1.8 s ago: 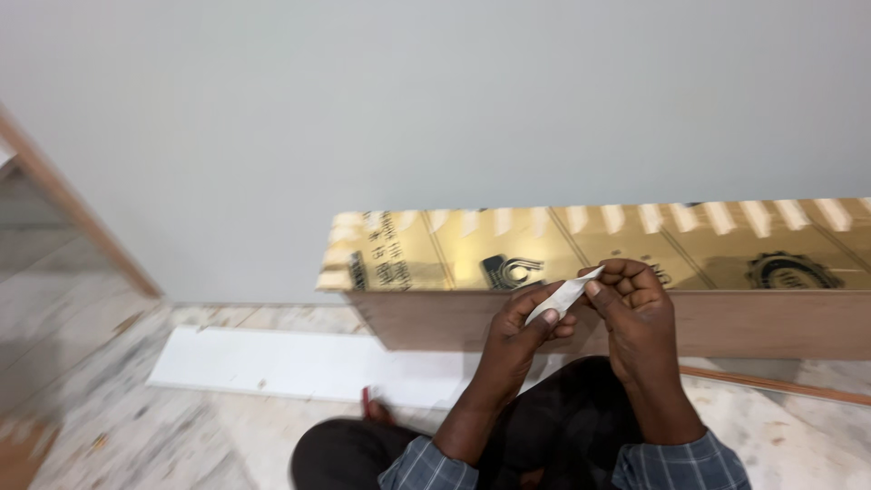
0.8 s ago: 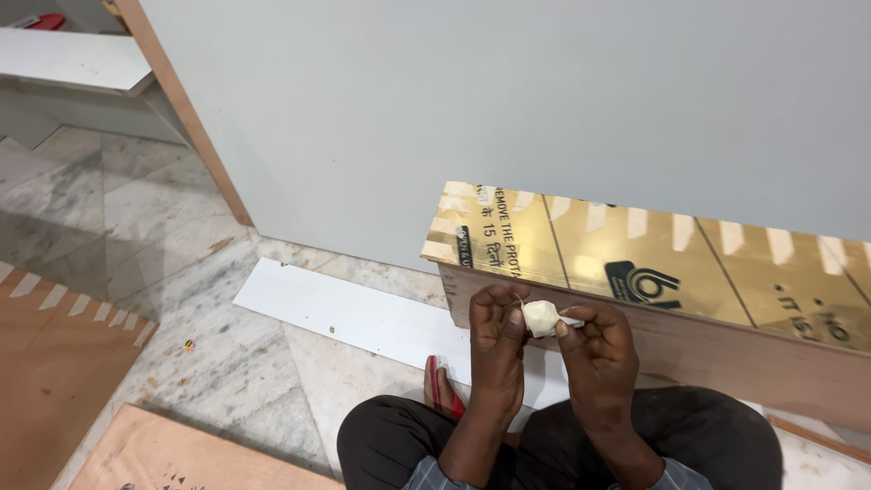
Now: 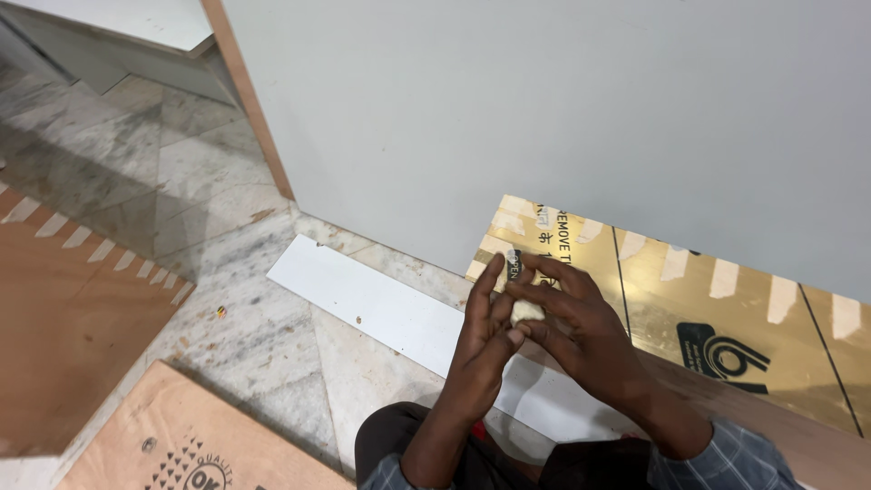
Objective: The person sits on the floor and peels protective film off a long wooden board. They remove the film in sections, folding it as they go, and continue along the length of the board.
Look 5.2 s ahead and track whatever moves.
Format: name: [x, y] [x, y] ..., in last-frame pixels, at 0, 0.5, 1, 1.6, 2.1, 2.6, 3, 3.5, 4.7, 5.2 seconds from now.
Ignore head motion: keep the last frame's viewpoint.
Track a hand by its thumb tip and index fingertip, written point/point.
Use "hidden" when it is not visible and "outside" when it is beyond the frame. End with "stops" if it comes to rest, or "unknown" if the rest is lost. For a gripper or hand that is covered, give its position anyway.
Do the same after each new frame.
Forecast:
left hand: [515, 332]/[496, 259] [492, 285]/[483, 272] [484, 275]/[476, 277] [493, 266]/[490, 270] [496, 267]/[495, 262] [508, 270]/[498, 263] [505, 278]/[502, 277] [502, 273]/[495, 266] [493, 253]/[491, 248] [486, 270]/[474, 263]
right hand: [523, 328]/[511, 291] [525, 251]/[505, 243] [540, 236]/[517, 215] [537, 239]/[515, 220] [526, 234]/[511, 214] [530, 218]/[520, 205] [523, 229]/[509, 220] [519, 224]/[509, 213] [515, 231]/[506, 217] [507, 228]/[500, 218]

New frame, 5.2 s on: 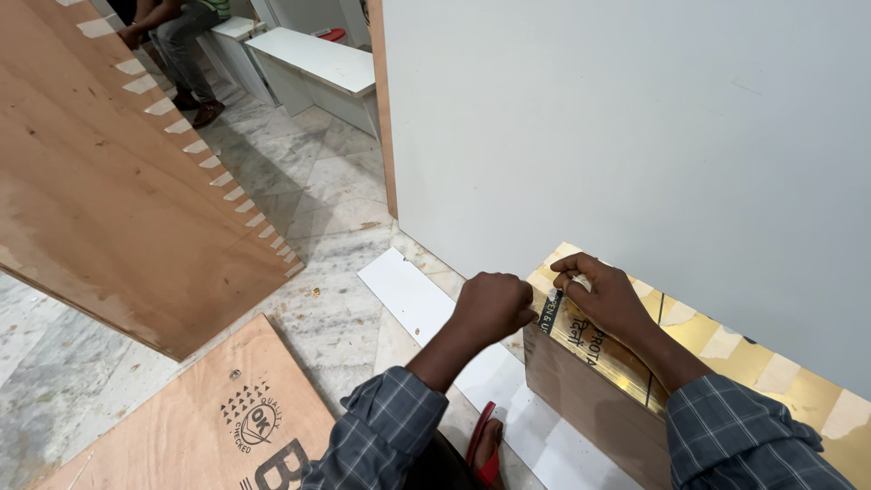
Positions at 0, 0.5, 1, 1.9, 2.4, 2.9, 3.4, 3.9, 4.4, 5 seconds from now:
crumpled masking tape ball: hidden hidden hidden hidden [562, 275] [553, 277] [554, 272] [578, 273] [585, 264] [603, 262]
masking tape strip: hidden hidden [535, 302] [517, 290] [492, 289] [460, 272] [534, 256] [570, 258] hidden hidden
left hand: [529, 315]/[520, 306] [526, 314]/[528, 310] [528, 310]/[520, 307] [512, 290]/[502, 292] [484, 288]/[485, 294] [455, 271]/[455, 273] [538, 262]/[533, 259] [568, 269]/[570, 262] [561, 272]/[575, 259] [567, 273]/[572, 267]
right hand: [559, 281]/[556, 271] [557, 285]/[555, 273] [558, 281]/[555, 272] [561, 288]/[553, 270] [561, 273]/[550, 278] [549, 290]/[546, 270] [550, 287]/[553, 260] [565, 285]/[571, 251] [570, 270]/[571, 244] [587, 262]/[581, 250]

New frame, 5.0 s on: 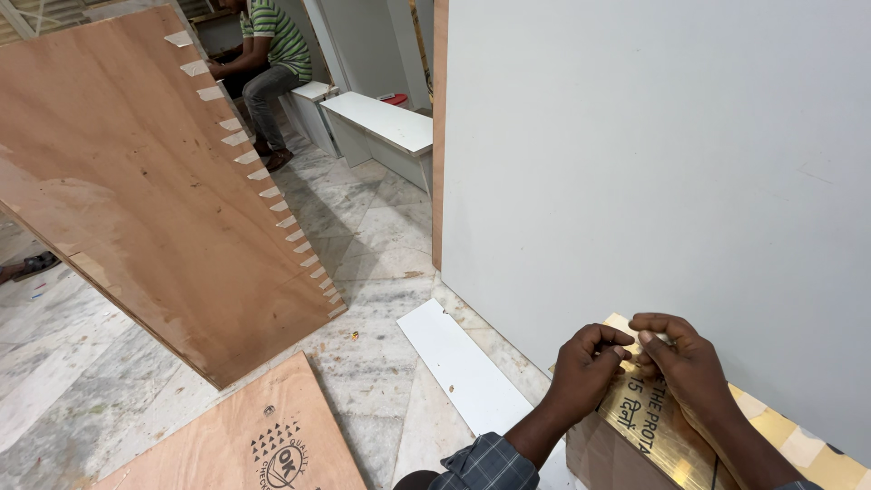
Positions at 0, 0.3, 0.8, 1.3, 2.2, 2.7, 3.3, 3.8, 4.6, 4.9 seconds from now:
crumpled masking tape ball: [659, 340] [655, 335] [653, 339] hidden hidden hidden [634, 345] stops
masking tape strip: [593, 353] [593, 353] [593, 353] [596, 356] hidden hidden [589, 344] [567, 336] [579, 293] [616, 313]
left hand: [620, 349]/[625, 343] [601, 343]/[605, 333] [585, 346]/[590, 340] [580, 368]/[582, 357] [598, 374]/[596, 368] [597, 375]/[595, 367] [585, 329]/[572, 331] [567, 332]/[559, 340] [583, 307]/[575, 308] [620, 325]/[618, 328]
right hand: [642, 338]/[634, 324] [636, 344]/[640, 316] [641, 334]/[633, 323] [653, 327]/[638, 322] [633, 339]/[626, 334] [634, 340]/[626, 335] [625, 353]/[621, 330] [629, 358]/[614, 337] [619, 345]/[628, 333] [618, 347]/[632, 337]

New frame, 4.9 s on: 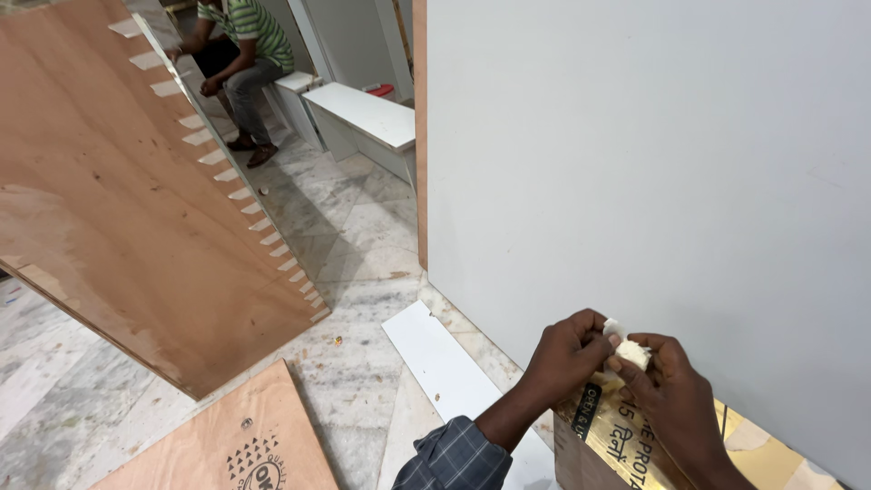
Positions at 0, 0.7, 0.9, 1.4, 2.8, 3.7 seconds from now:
crumpled masking tape ball: [631, 355] [622, 347] [623, 353] [626, 354] [654, 361] [642, 353]
left hand: [616, 337]/[615, 339] [625, 346]/[616, 335] [610, 340]/[619, 340] [617, 343]/[626, 341] [601, 377]/[595, 371] [606, 348]/[591, 331]
right hand: [616, 361]/[630, 348] [614, 370]/[629, 337] [611, 369]/[627, 339] [613, 360]/[618, 321] [631, 358]/[625, 346] [619, 352]/[617, 334]

